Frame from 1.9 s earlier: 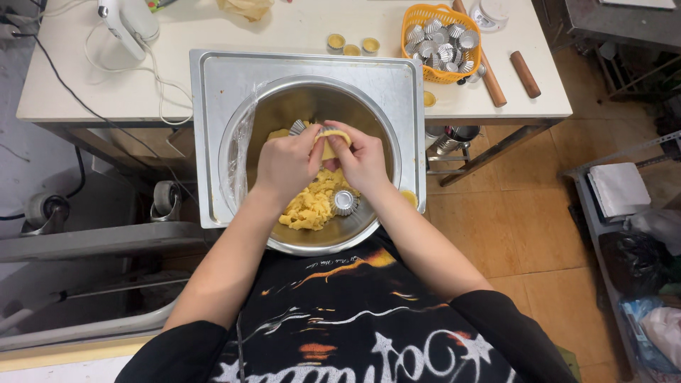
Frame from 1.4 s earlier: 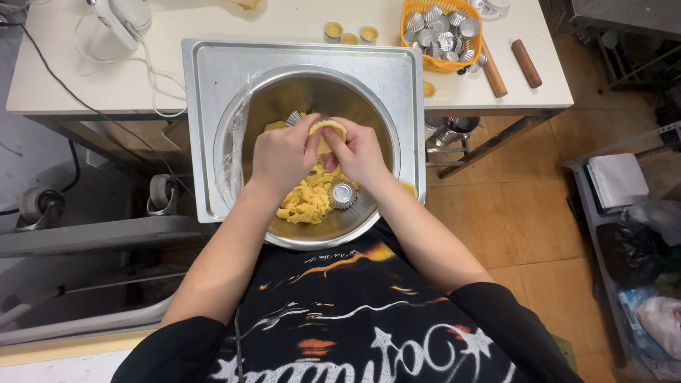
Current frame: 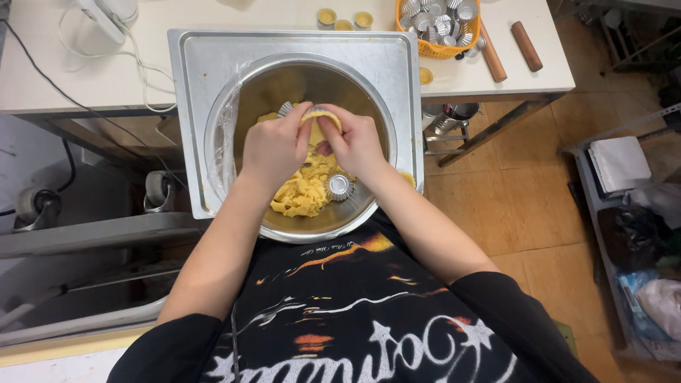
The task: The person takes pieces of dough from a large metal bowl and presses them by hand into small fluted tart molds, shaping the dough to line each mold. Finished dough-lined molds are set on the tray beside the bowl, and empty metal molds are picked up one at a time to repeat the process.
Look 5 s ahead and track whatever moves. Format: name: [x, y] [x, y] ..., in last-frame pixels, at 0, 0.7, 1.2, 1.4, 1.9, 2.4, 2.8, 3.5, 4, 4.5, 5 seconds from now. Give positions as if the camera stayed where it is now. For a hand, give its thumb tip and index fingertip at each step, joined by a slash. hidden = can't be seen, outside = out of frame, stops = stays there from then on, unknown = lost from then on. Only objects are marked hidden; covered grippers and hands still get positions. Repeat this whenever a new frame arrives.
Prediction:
left hand: [312, 124]/[311, 106] [314, 123]/[312, 104] [311, 131]/[312, 107] [310, 127]/[311, 104] [313, 130]/[313, 97] [311, 123]/[311, 99] [317, 114]/[315, 99] [326, 119]/[298, 129] [299, 106]/[300, 101] [311, 106]/[306, 126] [323, 118]/[304, 132]
right hand: [322, 123]/[312, 110] [321, 120]/[313, 114] [325, 125]/[316, 111] [321, 122]/[312, 116] [324, 126]/[315, 112] [322, 123]/[314, 108] [323, 122]/[311, 130] [322, 124]/[321, 118] [328, 125]/[325, 112] [325, 125]/[317, 119] [321, 125]/[315, 123]

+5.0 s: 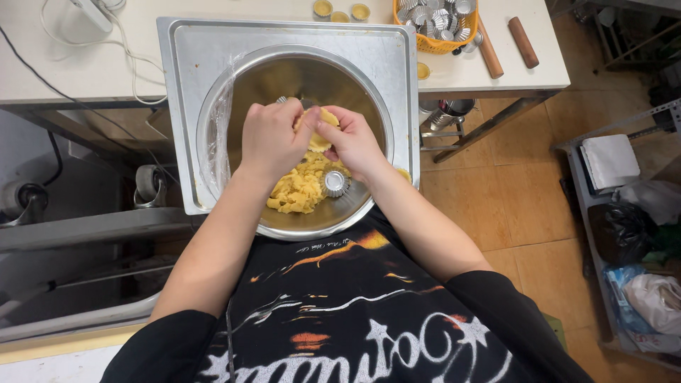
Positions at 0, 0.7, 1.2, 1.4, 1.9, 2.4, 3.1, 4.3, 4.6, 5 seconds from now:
dough-lined fluted tart mold: [320, 128] [319, 128] [317, 131] [315, 124] [323, 118] [331, 107] [334, 109] [317, 128] [318, 131] [321, 126]
left hand: [317, 112]/[298, 127] [306, 105]/[289, 123] [295, 106]/[292, 100] [292, 93]/[294, 112] [297, 103]/[293, 111] [312, 117]/[307, 121] [318, 122]/[314, 128] [307, 103]/[295, 116] [305, 103]/[299, 122] [310, 106]/[300, 126]
right hand: [316, 120]/[309, 118] [315, 124]/[313, 116] [316, 130]/[309, 119] [314, 131]/[315, 113] [323, 117]/[323, 108] [330, 112]/[336, 99] [333, 109]/[337, 99] [317, 125]/[312, 113] [319, 120]/[312, 121] [324, 119]/[316, 109]

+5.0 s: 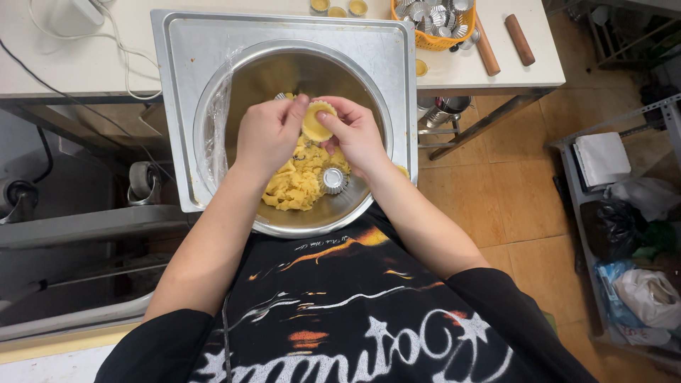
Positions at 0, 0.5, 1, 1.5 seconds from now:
dough-lined fluted tart mold: [318, 121] [330, 111] [328, 115] [334, 112]
left hand: [307, 101]/[298, 122] [303, 106]/[304, 110] [309, 105]/[308, 123] [314, 118]/[313, 136]
right hand: [321, 115]/[314, 104] [333, 103]/[328, 93] [330, 107]/[330, 99] [334, 103]/[332, 97]

